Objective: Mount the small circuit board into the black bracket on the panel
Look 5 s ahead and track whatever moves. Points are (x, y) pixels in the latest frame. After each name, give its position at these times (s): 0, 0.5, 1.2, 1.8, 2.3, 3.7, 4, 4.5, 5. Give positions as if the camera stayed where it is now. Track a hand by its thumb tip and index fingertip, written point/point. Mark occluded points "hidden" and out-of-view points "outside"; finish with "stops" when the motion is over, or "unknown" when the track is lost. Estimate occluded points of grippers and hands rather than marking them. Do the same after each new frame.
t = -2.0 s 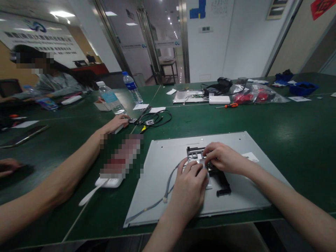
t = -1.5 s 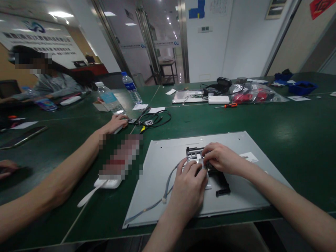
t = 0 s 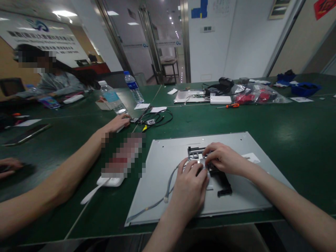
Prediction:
right hand: (213, 160)/(205, 167) (212, 161)/(204, 167) (205, 164)/(201, 167) (205, 164)/(203, 167) (204, 164)/(204, 168) (207, 162)/(204, 164) (205, 163)/(203, 163) (202, 163)/(201, 163) (205, 162)/(205, 161)

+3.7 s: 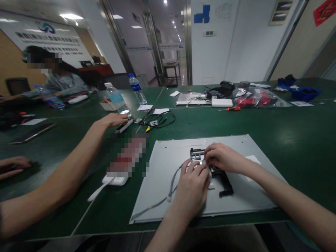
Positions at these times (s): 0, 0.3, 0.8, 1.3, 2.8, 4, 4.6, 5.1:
left hand: (209, 179)/(212, 176) (209, 180)/(213, 175) (209, 179)/(212, 175) (210, 179)/(212, 176) (210, 180)/(213, 174) (206, 174)/(210, 172) (210, 177)/(205, 185) (211, 186)/(211, 184)
right hand: (209, 163)/(207, 165) (207, 164)/(205, 163) (204, 164)/(203, 164) (207, 163)/(207, 162) (208, 162)/(204, 163) (211, 155)/(209, 155) (241, 170)/(237, 167) (245, 188)/(240, 181)

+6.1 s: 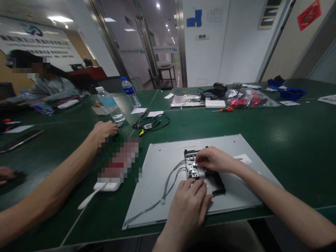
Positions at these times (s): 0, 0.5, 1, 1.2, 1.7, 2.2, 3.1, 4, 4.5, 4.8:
left hand: (210, 197)/(211, 188) (210, 197)/(211, 190) (209, 196)/(211, 190) (208, 196)/(210, 191) (208, 195)/(209, 190) (201, 176)/(204, 176) (204, 180)/(203, 168) (203, 181)/(202, 164) (203, 181)/(202, 164) (201, 180)/(201, 169)
right hand: (201, 165)/(198, 166) (198, 164)/(198, 164) (200, 162)/(199, 163) (200, 162)/(199, 163) (200, 162)/(199, 163) (201, 162)/(199, 163) (200, 162)/(198, 163) (204, 170)/(202, 166) (206, 177)/(202, 168) (206, 177)/(202, 168)

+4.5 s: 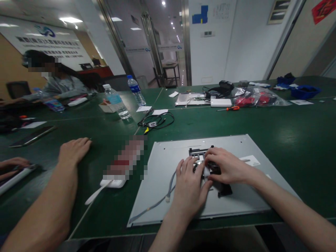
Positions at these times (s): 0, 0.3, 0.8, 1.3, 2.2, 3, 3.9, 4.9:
left hand: (208, 180)/(208, 163) (206, 179)/(207, 168) (206, 179)/(207, 166) (206, 179)/(207, 164) (205, 178)/(208, 169) (204, 180)/(207, 167) (205, 179)/(208, 167) (207, 178)/(210, 176)
right hand: (211, 177)/(207, 167) (211, 176)/(207, 167) (211, 176)/(207, 167) (211, 175)/(206, 167) (210, 170)/(206, 165) (207, 160)/(204, 164) stops

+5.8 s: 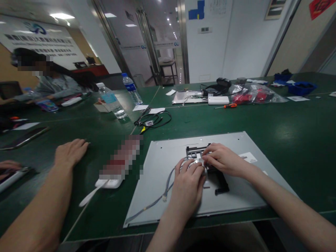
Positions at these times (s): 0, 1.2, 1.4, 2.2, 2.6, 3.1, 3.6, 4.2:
gray-white flat ribbon cable: (203, 165) (205, 172) stops
right hand: (204, 158)/(205, 165) (205, 160)/(204, 162) (206, 160)/(204, 162) (204, 161)/(201, 165) (203, 162)/(200, 165) (205, 161)/(201, 164) (223, 154)/(217, 147) (237, 175)/(234, 158)

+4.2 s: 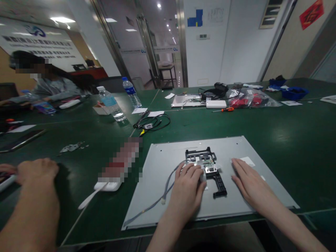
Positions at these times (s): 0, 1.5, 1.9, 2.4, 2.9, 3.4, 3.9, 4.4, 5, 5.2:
left hand: (203, 183)/(207, 174) (200, 182)/(205, 176) (201, 181)/(204, 181) (205, 183)/(206, 183) (204, 186)/(206, 183) (205, 188)/(207, 183) (206, 184)/(207, 183) (204, 185)/(205, 179) stops
right hand: (234, 178)/(232, 161) (201, 165)/(201, 162) stops

